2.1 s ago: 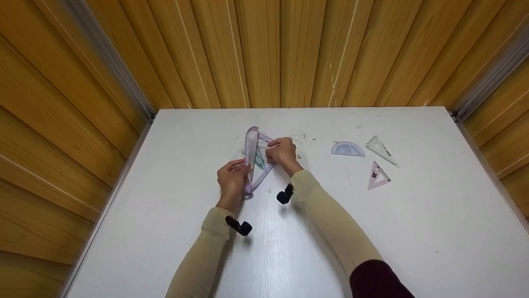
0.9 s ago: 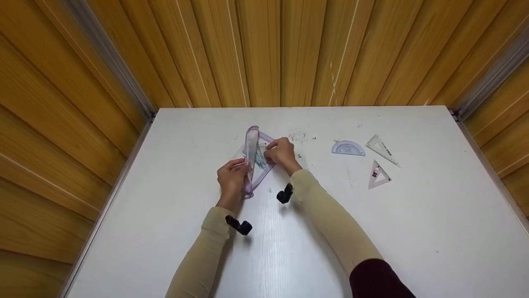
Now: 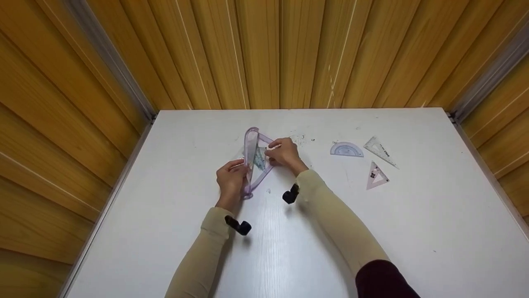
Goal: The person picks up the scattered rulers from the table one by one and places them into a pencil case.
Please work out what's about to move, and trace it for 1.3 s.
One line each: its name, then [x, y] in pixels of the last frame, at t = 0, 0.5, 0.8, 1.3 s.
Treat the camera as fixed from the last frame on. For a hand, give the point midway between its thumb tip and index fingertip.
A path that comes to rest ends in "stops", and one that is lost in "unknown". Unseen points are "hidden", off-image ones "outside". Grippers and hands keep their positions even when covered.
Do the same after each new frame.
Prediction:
right hand: [271, 153] [270, 149] [270, 140] [278, 132]

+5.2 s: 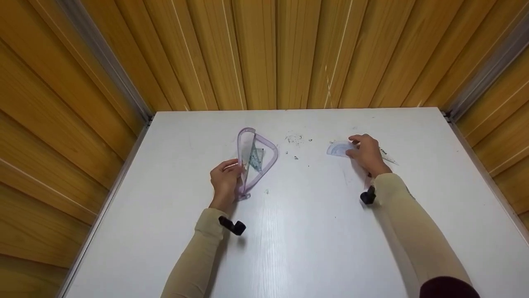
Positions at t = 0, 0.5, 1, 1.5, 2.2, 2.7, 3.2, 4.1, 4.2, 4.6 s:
blue translucent protractor: [341, 150] [341, 151] [342, 150] [344, 147] [345, 145] [344, 144] [339, 142] [332, 139] [330, 138] [321, 139]
right hand: [353, 147] [357, 147] [358, 147] [359, 146] [361, 143] [359, 141] [355, 138] [348, 136] [347, 137] [336, 137]

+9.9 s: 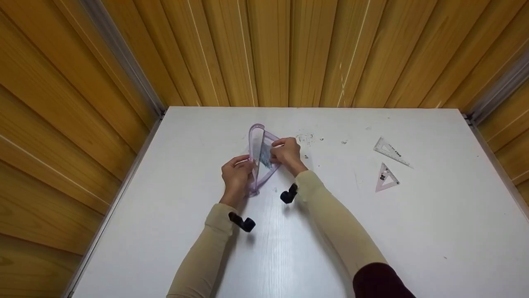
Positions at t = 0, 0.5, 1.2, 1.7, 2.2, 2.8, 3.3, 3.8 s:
right hand: [277, 152] [277, 152] [277, 152] [279, 152] [279, 150] [284, 143] [292, 135] [307, 126]

